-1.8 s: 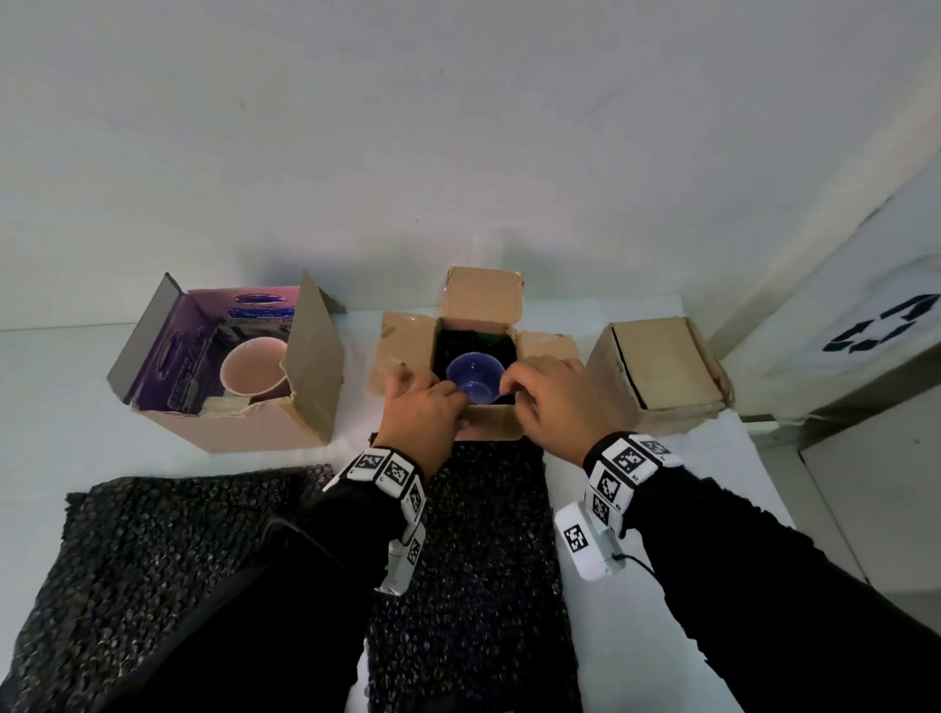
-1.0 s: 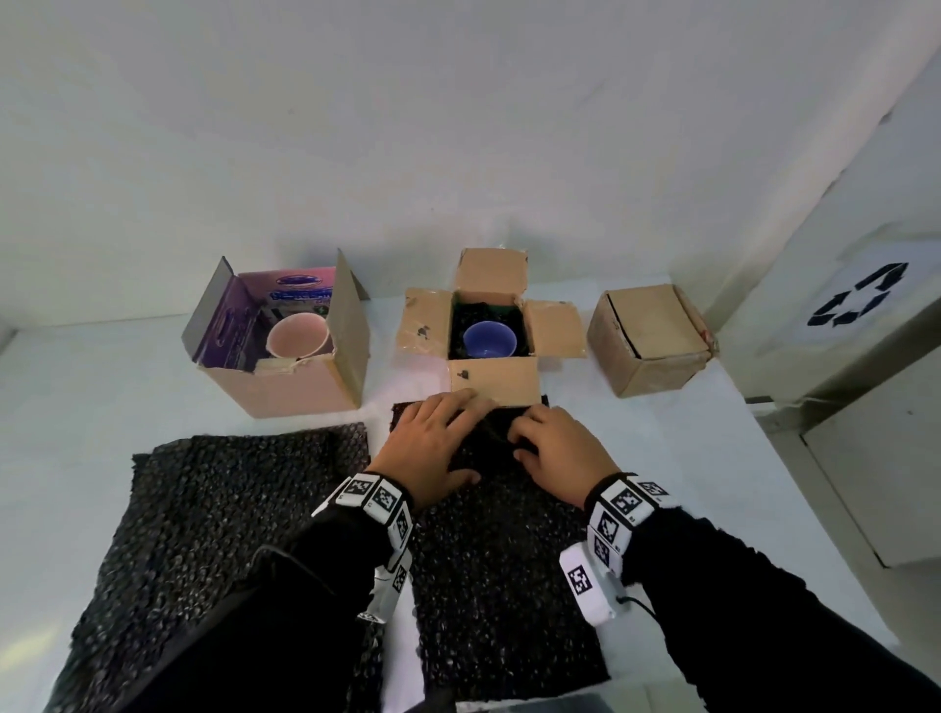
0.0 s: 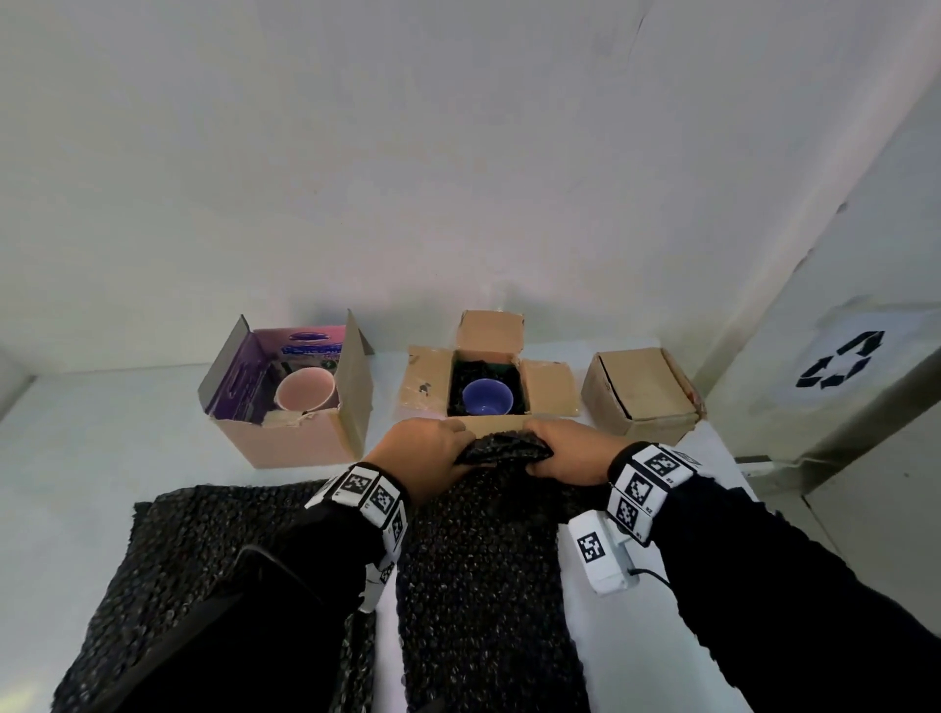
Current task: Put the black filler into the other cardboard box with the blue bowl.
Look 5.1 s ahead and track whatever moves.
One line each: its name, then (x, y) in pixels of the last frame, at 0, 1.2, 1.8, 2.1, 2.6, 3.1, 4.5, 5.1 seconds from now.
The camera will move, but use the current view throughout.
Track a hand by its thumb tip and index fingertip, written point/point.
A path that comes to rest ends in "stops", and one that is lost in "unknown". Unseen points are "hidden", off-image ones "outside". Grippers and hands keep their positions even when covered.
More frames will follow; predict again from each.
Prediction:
black bubble wrap sheet: (493, 529) (512, 352) (516, 361) (517, 362) (521, 358) (513, 383) (499, 366) (492, 371)
left hand: (479, 455)/(471, 440) (518, 418)/(502, 425) (490, 399)/(483, 386) (494, 396)/(498, 397) (502, 400)/(502, 392) (508, 439)/(490, 417) (502, 436)/(493, 414) (489, 441)/(470, 429)
right hand: (525, 465)/(514, 446) (524, 386)/(518, 389) (542, 403)/(519, 387) (513, 410)/(504, 400) (509, 414)/(527, 424) (527, 371)/(520, 371) (503, 401)/(508, 398) (521, 437)/(506, 421)

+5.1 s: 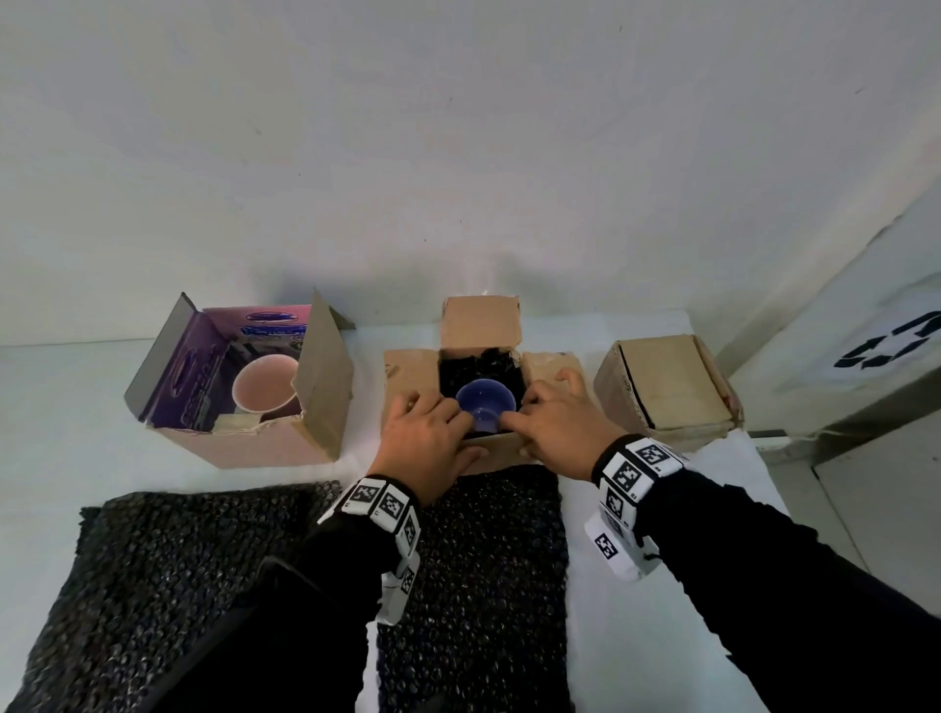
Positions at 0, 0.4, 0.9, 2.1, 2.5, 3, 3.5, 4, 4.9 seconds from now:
small brown cardboard box with blue bowl: (482, 398) (468, 396) (475, 389) (459, 460) (474, 447) stops
black bubble wrap sheet: (476, 591) (476, 591) (476, 591) (476, 591) (477, 623) (509, 606) (487, 429) (478, 286) (501, 350)
left hand: (483, 454)/(461, 437) (478, 445)/(452, 455) (461, 400)/(451, 397) (472, 451)/(455, 434) (453, 510)/(452, 485) (479, 550)/(471, 488) (421, 421)/(415, 377) (408, 329)/(419, 294) (454, 408)/(457, 400)
right hand: (521, 448)/(504, 426) (521, 447)/(515, 446) (518, 391)/(496, 365) (526, 438)/(523, 435) (521, 547)/(546, 515) (515, 534)/(492, 517) (547, 386)/(546, 388) (506, 319)/(516, 275) (525, 416)/(510, 415)

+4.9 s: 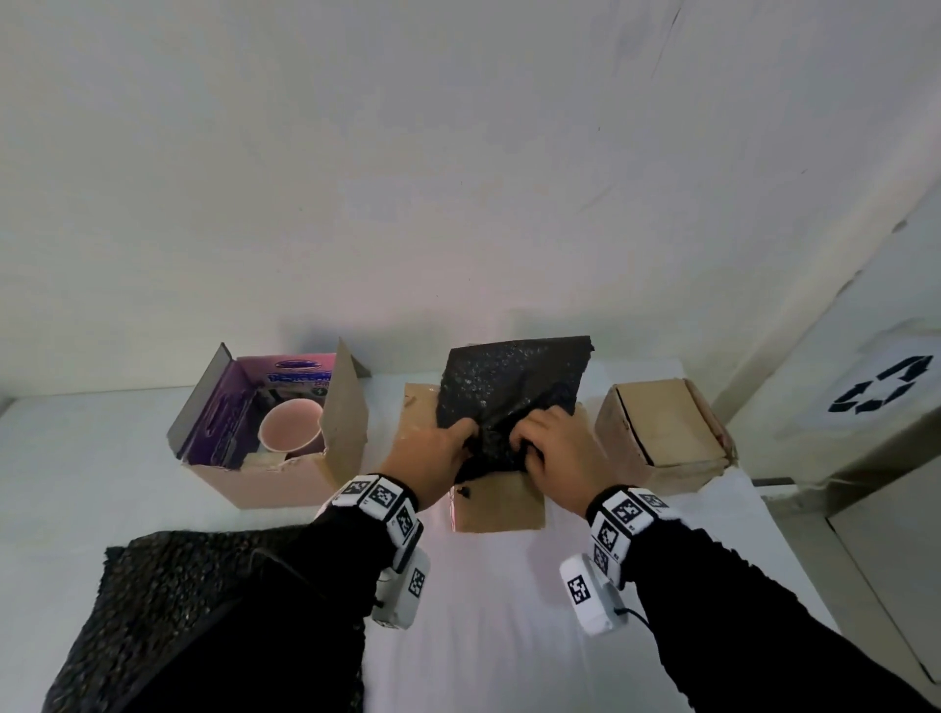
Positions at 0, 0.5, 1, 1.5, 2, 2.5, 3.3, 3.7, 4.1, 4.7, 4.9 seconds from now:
black bubble wrap sheet: (507, 394) (514, 396) (509, 403) (503, 404) (501, 407) (504, 407) (485, 421) (484, 424) (480, 432) stops
left hand: (465, 445)/(467, 439) (477, 453)/(465, 454) (468, 468)/(474, 471) (462, 502)/(452, 482) (461, 498)/(445, 491) (480, 396)/(467, 371) (451, 416)/(450, 412) (465, 431)/(457, 433) (450, 432)/(451, 429) (450, 436)/(442, 443) (452, 434)/(449, 433)
right hand: (531, 452)/(517, 452) (537, 458)/(522, 447) (514, 468)/(526, 477) (513, 501)/(517, 477) (510, 484)/(526, 483) (548, 401)/(563, 400) (516, 413)/(499, 398) (505, 420)/(494, 411) (505, 422)/(493, 410) (496, 428)/(480, 416) (509, 433)/(503, 412)

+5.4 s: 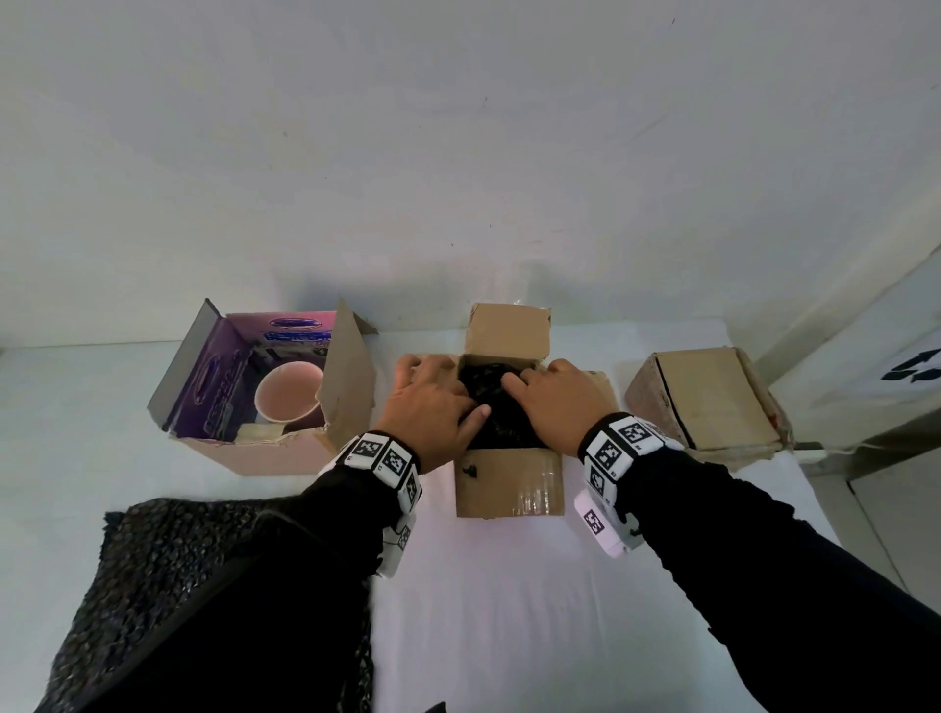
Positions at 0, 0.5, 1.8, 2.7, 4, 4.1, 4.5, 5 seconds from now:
black bubble wrap sheet: (498, 406) (498, 408) (502, 407) (499, 400) (494, 411) (485, 409) (471, 421) (476, 417)
left hand: (487, 410)/(469, 419) (470, 492)/(463, 465) (471, 478)/(492, 463) (475, 409)/(465, 414) (467, 405)/(457, 405) (472, 425)/(454, 427) (472, 475)/(448, 448) (456, 474)/(443, 446)
right hand: (523, 401)/(510, 386) (499, 482)/(499, 449) (524, 463)/(543, 444) (545, 402)/(537, 399) (539, 429)/(533, 414) (519, 420)/(501, 401) (481, 417)/(456, 400) (498, 430)/(456, 437)

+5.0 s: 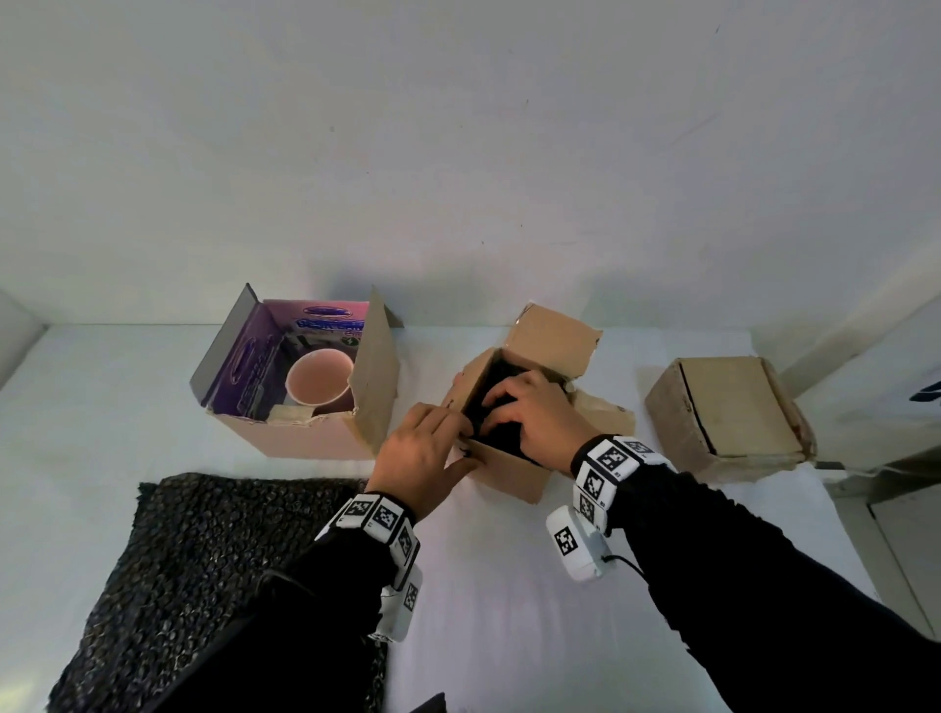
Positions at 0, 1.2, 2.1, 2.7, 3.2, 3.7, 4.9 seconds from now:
black bubble wrap sheet: (501, 409) (527, 426) (527, 426) (527, 426) hidden hidden hidden
left hand: (477, 465)/(465, 437) (499, 470)/(488, 468) (482, 444)/(459, 416) (511, 478)/(501, 440) (494, 498)/(493, 451) (499, 435)/(462, 402) (480, 445)/(488, 426)
right hand: (520, 425)/(478, 430) (530, 471)/(553, 454) (571, 416)/(584, 388) (582, 405)/(601, 393) (537, 432)/(533, 407) (559, 338)/(547, 376) (524, 475)/(512, 435)

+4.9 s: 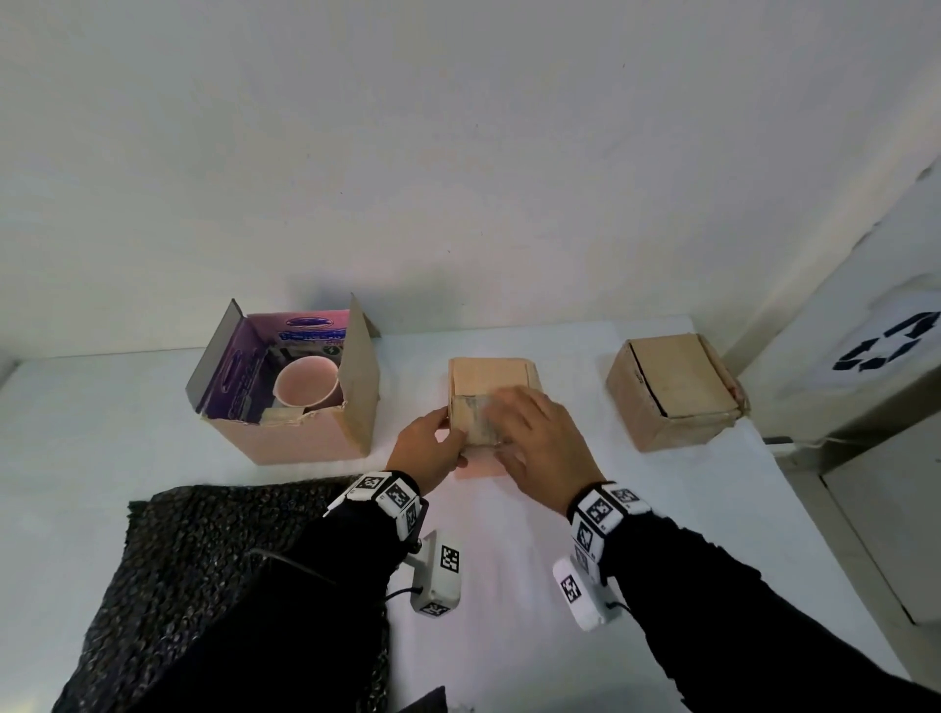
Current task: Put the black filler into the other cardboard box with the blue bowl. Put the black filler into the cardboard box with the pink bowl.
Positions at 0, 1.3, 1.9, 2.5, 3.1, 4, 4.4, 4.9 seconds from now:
small brown cardboard box with blue bowl: (494, 413) (527, 389) stops
wide black bubble wrap sheet: (206, 581) (283, 632) (250, 640) (259, 498) (264, 373) (271, 347) (287, 355) (269, 356)
left hand: (461, 428)/(467, 412) (292, 514)/(291, 515) (205, 581)/(226, 562) (223, 474)/(194, 433) (224, 379)/(220, 365) (237, 378)/(236, 330) (245, 372)/(269, 360) (245, 377)/(262, 364)
right hand: (503, 450)/(489, 415) (339, 552)/(333, 532) (270, 577)/(284, 574) (253, 523)/(261, 475) (244, 394)/(253, 347) (306, 344)/(290, 327) (302, 353)/(295, 343) (285, 351)/(273, 346)

